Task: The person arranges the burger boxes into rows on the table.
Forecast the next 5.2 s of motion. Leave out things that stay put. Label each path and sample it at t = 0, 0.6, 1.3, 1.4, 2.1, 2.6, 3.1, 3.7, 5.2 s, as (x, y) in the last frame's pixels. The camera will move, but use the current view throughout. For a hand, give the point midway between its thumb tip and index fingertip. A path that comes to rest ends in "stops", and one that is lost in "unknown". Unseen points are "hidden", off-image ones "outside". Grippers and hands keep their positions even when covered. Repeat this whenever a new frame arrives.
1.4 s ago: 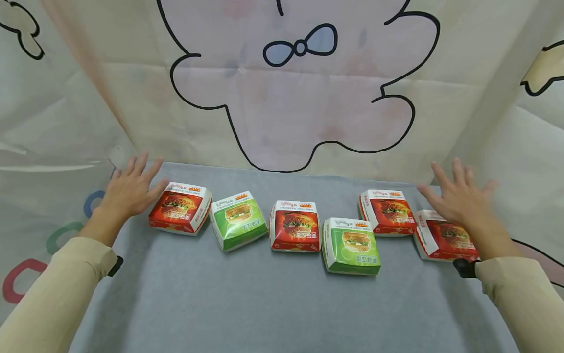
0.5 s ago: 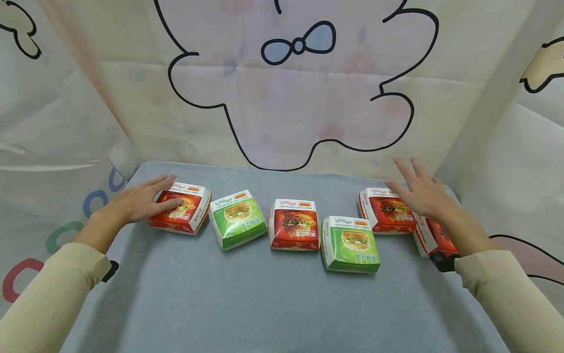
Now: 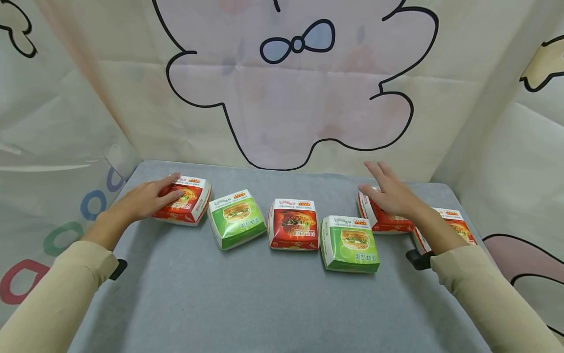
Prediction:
red burger box: (182, 200) (189, 193) (196, 187) (197, 185) (212, 179) (223, 177) (233, 176) (239, 176) (246, 173)
left hand: (183, 185) (187, 178) (189, 174) (189, 174) (203, 173) (214, 174) (223, 173) (231, 173) (239, 173)
right hand: (368, 173) (343, 171) (320, 169) unknown

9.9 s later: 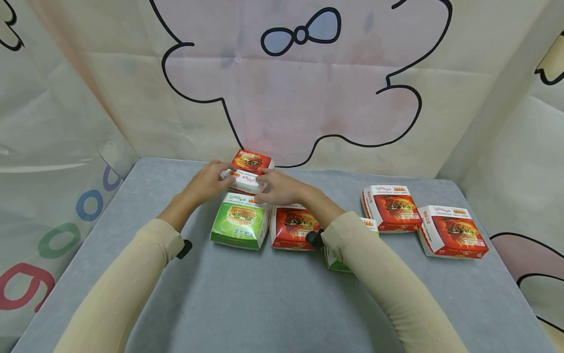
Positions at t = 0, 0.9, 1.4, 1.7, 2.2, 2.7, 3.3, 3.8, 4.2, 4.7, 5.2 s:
left hand: (238, 175) (241, 175) (240, 175) (240, 175) (240, 175) (238, 172) (242, 193) (243, 206) (240, 208) (239, 207) (245, 204)
right hand: (258, 190) (262, 183) (262, 184) (262, 184) (262, 184) (262, 184) (260, 198) (257, 209) (254, 220) (257, 221) (259, 218)

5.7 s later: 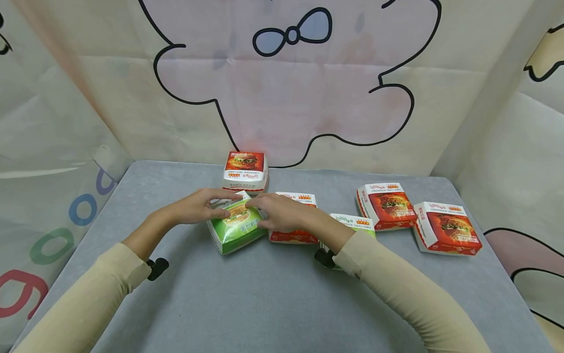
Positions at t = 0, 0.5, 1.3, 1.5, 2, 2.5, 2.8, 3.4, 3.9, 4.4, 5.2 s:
red burger box: (293, 219) (294, 217) (296, 216) (297, 217) (297, 216) (298, 216) (298, 216) (298, 215) (299, 212) (298, 209) (296, 206)

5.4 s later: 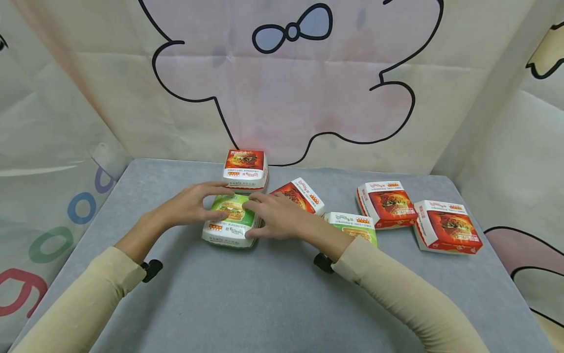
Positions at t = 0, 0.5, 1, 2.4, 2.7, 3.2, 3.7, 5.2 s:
left hand: (234, 206) (233, 211) (233, 211) (250, 196) (272, 204) (286, 225) (287, 230) (290, 222)
right hand: (246, 222) (245, 224) (246, 224) (283, 188) (294, 188) (299, 192) (303, 191) (314, 199)

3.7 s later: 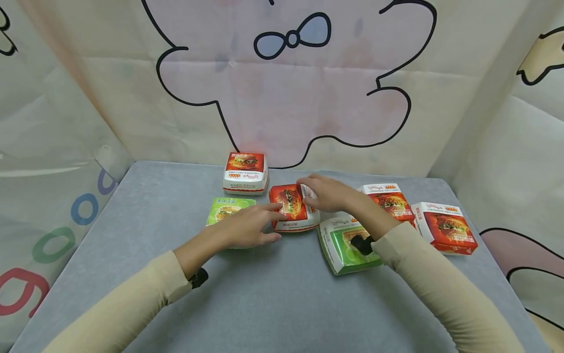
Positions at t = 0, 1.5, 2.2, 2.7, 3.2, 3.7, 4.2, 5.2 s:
red burger box: (294, 207) (301, 211) (303, 214) (303, 215) (302, 217) (302, 218) stops
left hand: (287, 231) (290, 223) (293, 219) (292, 221) (296, 222) stops
right hand: (303, 192) (314, 200) (317, 205) (312, 201) (312, 207) (311, 205) (311, 211) (312, 215)

